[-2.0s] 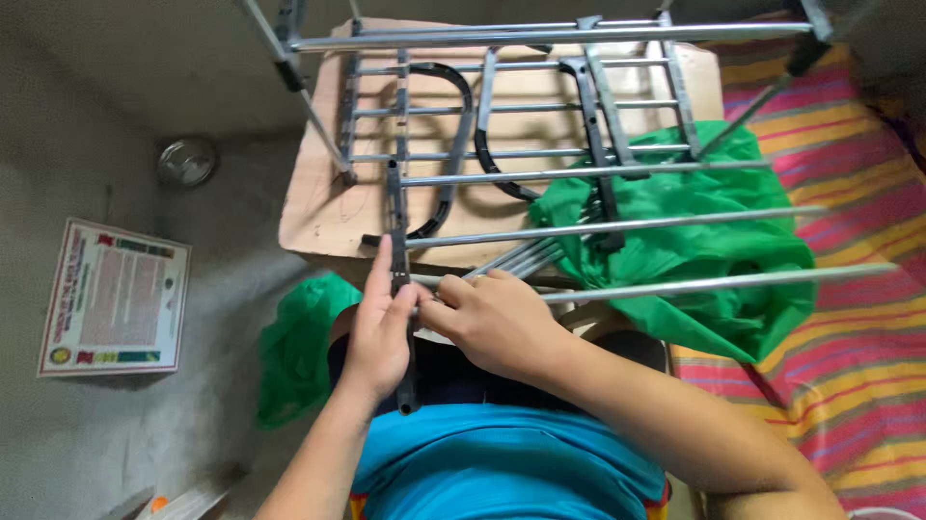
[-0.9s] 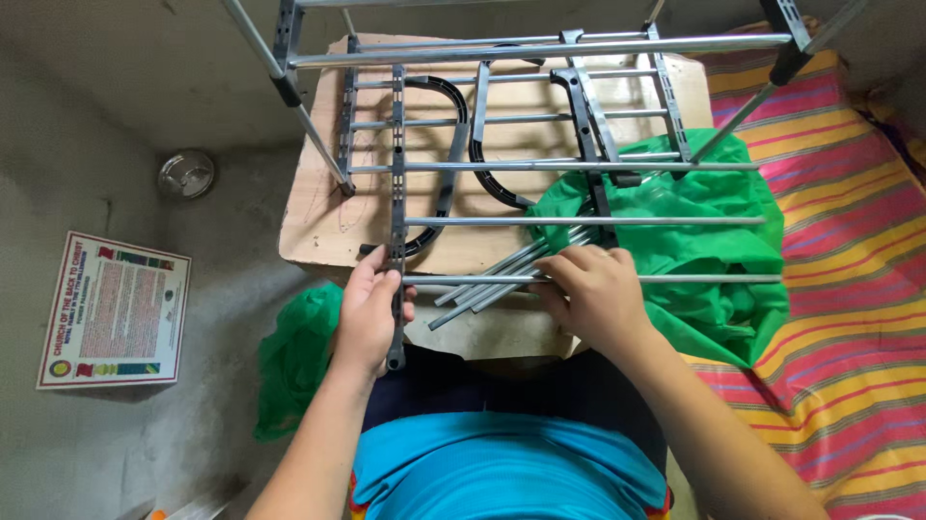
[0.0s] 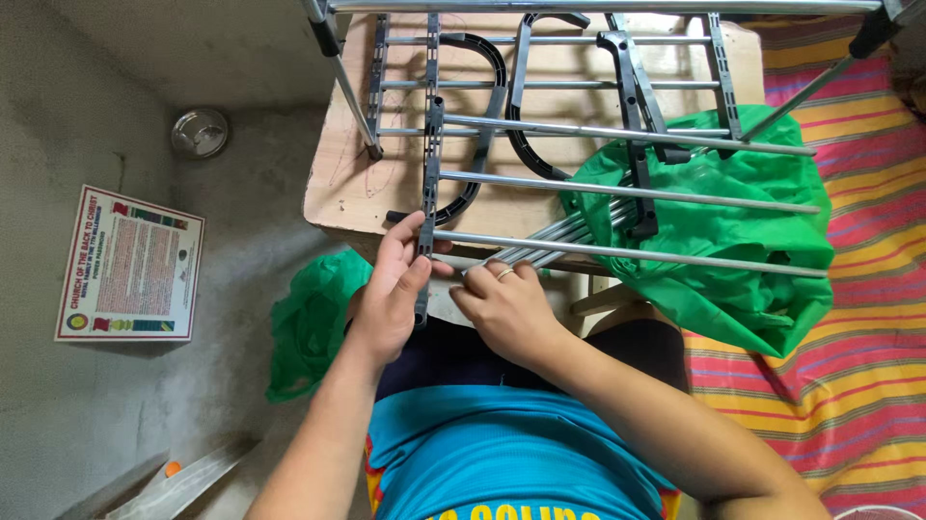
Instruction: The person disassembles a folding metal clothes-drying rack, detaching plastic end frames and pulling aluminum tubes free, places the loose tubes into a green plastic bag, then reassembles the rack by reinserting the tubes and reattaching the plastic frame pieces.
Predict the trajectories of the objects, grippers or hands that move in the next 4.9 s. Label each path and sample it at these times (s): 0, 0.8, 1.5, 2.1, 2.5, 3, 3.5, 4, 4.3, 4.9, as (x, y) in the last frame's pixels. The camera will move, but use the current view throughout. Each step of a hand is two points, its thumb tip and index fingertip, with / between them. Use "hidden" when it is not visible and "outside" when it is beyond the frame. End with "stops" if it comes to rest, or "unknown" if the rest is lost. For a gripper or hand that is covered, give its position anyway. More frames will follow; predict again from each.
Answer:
black side bracket with attached metal tubes: (586, 188) (604, 194) (608, 197) (608, 200) (606, 201) (588, 201) (586, 197) (588, 197) (590, 193) (624, 217)
silver metal tube: (543, 247) (541, 262) (525, 289) (510, 358) (447, 472) (671, 342) (629, 321) (623, 316) (626, 314) (681, 319)
left hand: (424, 257)/(425, 214) (435, 244)/(436, 207) (400, 231)/(431, 206) (426, 246)/(435, 209) (418, 257)/(427, 215) (421, 276)/(428, 222) (420, 271)/(425, 219) (418, 257)/(430, 219) (395, 254)/(420, 217) (440, 266)/(432, 222)
right hand: (468, 305)/(460, 298) (430, 336)/(430, 329) (446, 353)/(425, 340) outside/(371, 512) outside (523, 318)/(499, 285) (501, 312)/(477, 289) (499, 318)/(470, 291) (483, 318)/(465, 296) (481, 319)/(483, 311)

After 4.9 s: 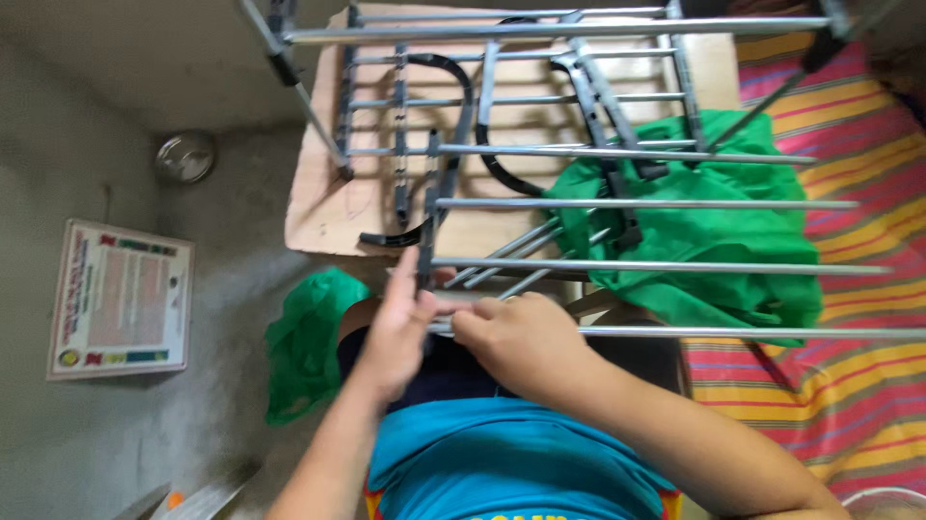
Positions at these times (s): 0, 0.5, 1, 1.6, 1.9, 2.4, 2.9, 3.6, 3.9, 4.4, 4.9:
black side bracket with attached metal tubes: (608, 231) (558, 246) (531, 255) (522, 264) (518, 269) (518, 274) (528, 271) (532, 270) (533, 268) (529, 252) (531, 246)
silver metal tube: (673, 332) (614, 347) (607, 363) (574, 368) (575, 372) (580, 377) (575, 376) (576, 376) (579, 372) (563, 358) (585, 348)
black plastic side bracket: (600, 147) (600, 147) (600, 147) (600, 147) (600, 147) (600, 147) (602, 160) (566, 97) (520, 120) (519, 204) (567, 235)
left hand: (425, 293)/(415, 246) (384, 279)/(398, 256) (356, 290)/(377, 267) (362, 306)/(381, 285) (363, 307)/(383, 285) (361, 306)/(381, 283) (357, 302)/(379, 282) (361, 299)/(381, 276) (362, 297)/(381, 274) (349, 282)/(367, 258) (348, 268)/(371, 246)
right hand: (471, 344)/(472, 336) (521, 366)/(515, 339) (608, 354)/(605, 308) (447, 137)/(418, 116) (419, 132)/(391, 138) (424, 126)/(398, 126) (565, 117)/(564, 102) (538, 88)/(535, 92) (536, 121)/(524, 108) (507, 224)/(476, 208) (550, 252)/(535, 248)

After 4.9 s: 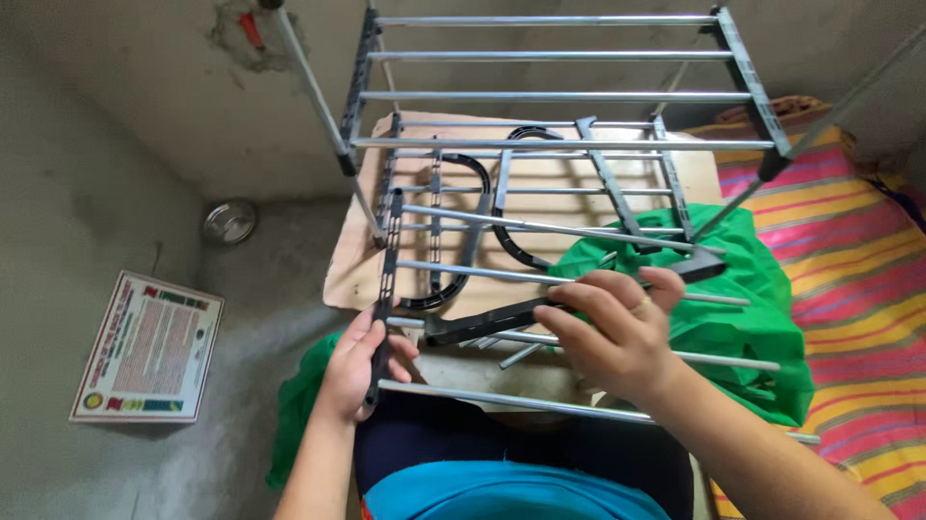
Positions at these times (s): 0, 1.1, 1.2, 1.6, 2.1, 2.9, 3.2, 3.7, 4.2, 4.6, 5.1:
silver metal tube: (593, 412) (594, 411) (596, 408) (591, 403) (589, 405) (584, 421) (579, 416) (587, 409) (561, 402) stops
black plastic side bracket: (572, 300) (595, 283) (599, 270) (571, 220) (567, 221) (545, 195) stops
black plastic side bracket: (612, 188) (612, 188) (612, 188) (612, 188) (612, 188) (616, 171) (611, 161) (600, 216) (596, 252) (613, 263) (620, 258)
right hand: (555, 314)/(541, 310) (584, 298)/(584, 274) (586, 284)/(585, 260) (558, 228)/(556, 213) (577, 225)/(576, 205) (620, 203)/(627, 175) (640, 187)/(632, 169) (655, 268)/(638, 232) (630, 296)/(610, 269) (636, 303)/(614, 274) (648, 292)/(630, 264)

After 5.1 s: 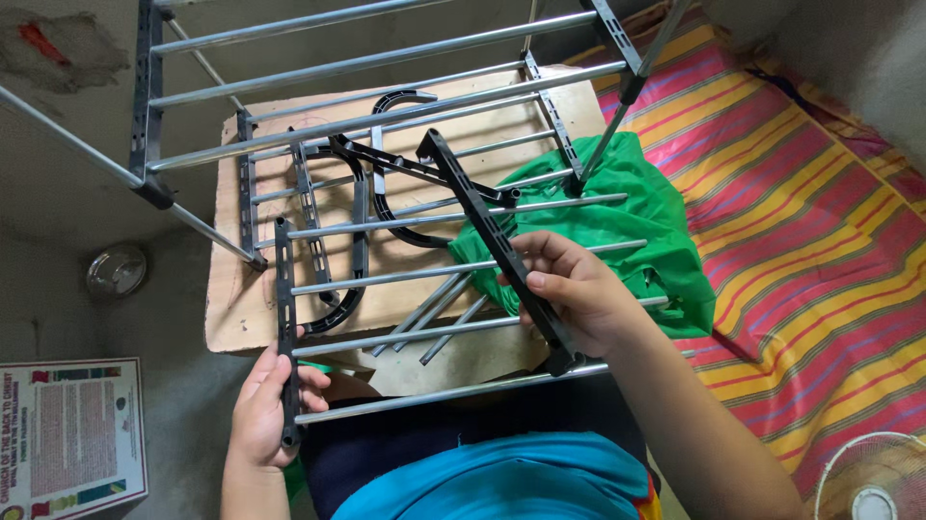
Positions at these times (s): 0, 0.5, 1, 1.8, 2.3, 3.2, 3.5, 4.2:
black side bracket with attached metal tubes: (451, 299) (455, 302) (456, 311) (451, 313) (447, 304) (427, 287) (425, 289) (443, 273)
silver metal tube: (492, 387) (506, 386) (508, 395) (508, 394) (503, 389) (468, 377) (453, 375) (500, 369)
black plastic side bracket: (422, 172) (422, 172) (422, 172) (443, 168) (506, 262) (656, 244) (659, 250) (694, 274)
black plastic side bracket: (496, 246) (529, 150) (488, 139) (499, 139) stops
left hand: (282, 357)/(299, 330) (290, 364)/(307, 337) (292, 369)/(311, 343) (286, 369)/(309, 346) (285, 363)/(305, 340) (243, 358)/(267, 332) (250, 355)/(268, 335) (233, 358)/(247, 350)
right hand: (532, 276)/(513, 245) (545, 199)/(547, 163) (505, 166)/(501, 148) (475, 202)/(469, 180) (551, 293)/(528, 289) (678, 303)/(653, 277) (684, 302)/(667, 278) (679, 324)/(676, 307)

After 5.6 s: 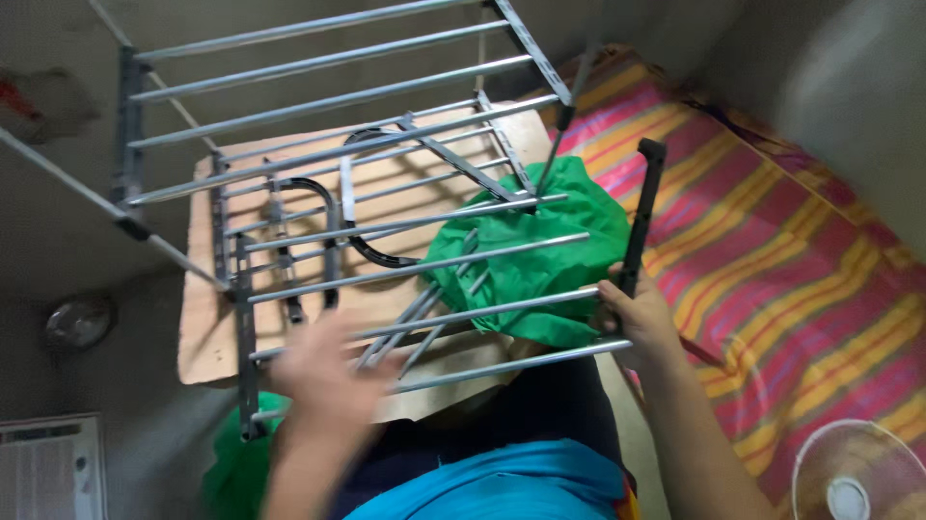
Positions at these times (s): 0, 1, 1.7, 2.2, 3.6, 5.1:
black side bracket with attached metal tubes: (420, 295) (364, 405) (297, 375) (307, 363) (298, 361) (287, 379)
silver metal tube: (449, 378) (451, 500) (361, 439) (365, 408) (360, 399) (356, 415)
black plastic side bracket: (637, 246) (665, 243) (481, 219) (510, 239) (428, 226) (427, 234)
left hand: (394, 359)/(363, 314) (302, 385)/(260, 338) (360, 255)/(340, 229) (354, 226)/(347, 231) (347, 207)/(352, 193) (345, 217)/(357, 213)
right hand: (605, 287)/(615, 274) (615, 335)/(621, 307) (459, 289)/(464, 273) (514, 299)/(512, 287) (456, 260)/(434, 226) (377, 193)/(367, 188)

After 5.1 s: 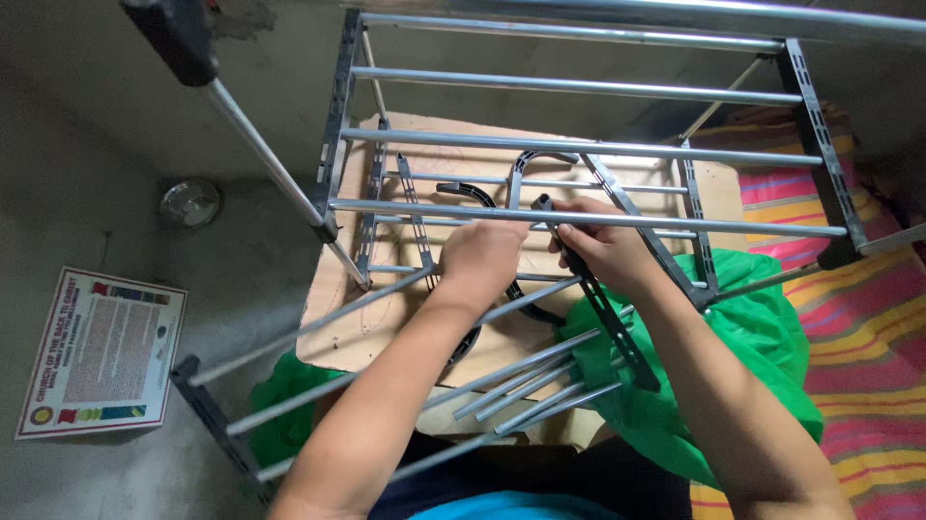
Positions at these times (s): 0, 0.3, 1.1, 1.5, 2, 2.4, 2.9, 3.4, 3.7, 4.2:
black side bracket with attached metal tubes: (398, 383) (411, 372) (419, 371) (420, 371) (419, 369) (416, 376) (423, 376) (426, 367) stops
silver metal tube: (456, 452) (462, 445) (475, 442) (475, 444) (471, 443) (470, 452) (486, 445) (474, 446) stops
black plastic side bracket: (595, 293) (590, 290) (600, 289) (609, 294) (607, 293) (599, 303) (605, 299) (615, 297) stops
left hand: (511, 237)/(522, 235) (522, 229)/(523, 219) (561, 288)/(564, 272) (560, 286)/(564, 276) (559, 280)/(564, 271) (560, 281)/(567, 267) (588, 327)/(589, 302) (601, 342)/(603, 331) (596, 345)/(601, 336) (595, 354)/(605, 340)
right hand: (558, 227)/(546, 215) (569, 248)/(555, 220) (599, 275)/(580, 249) (606, 276)/(587, 252) (603, 277)/(585, 253) (589, 299)/(580, 258) (616, 332)/(610, 294) (633, 323)/(625, 289) stops

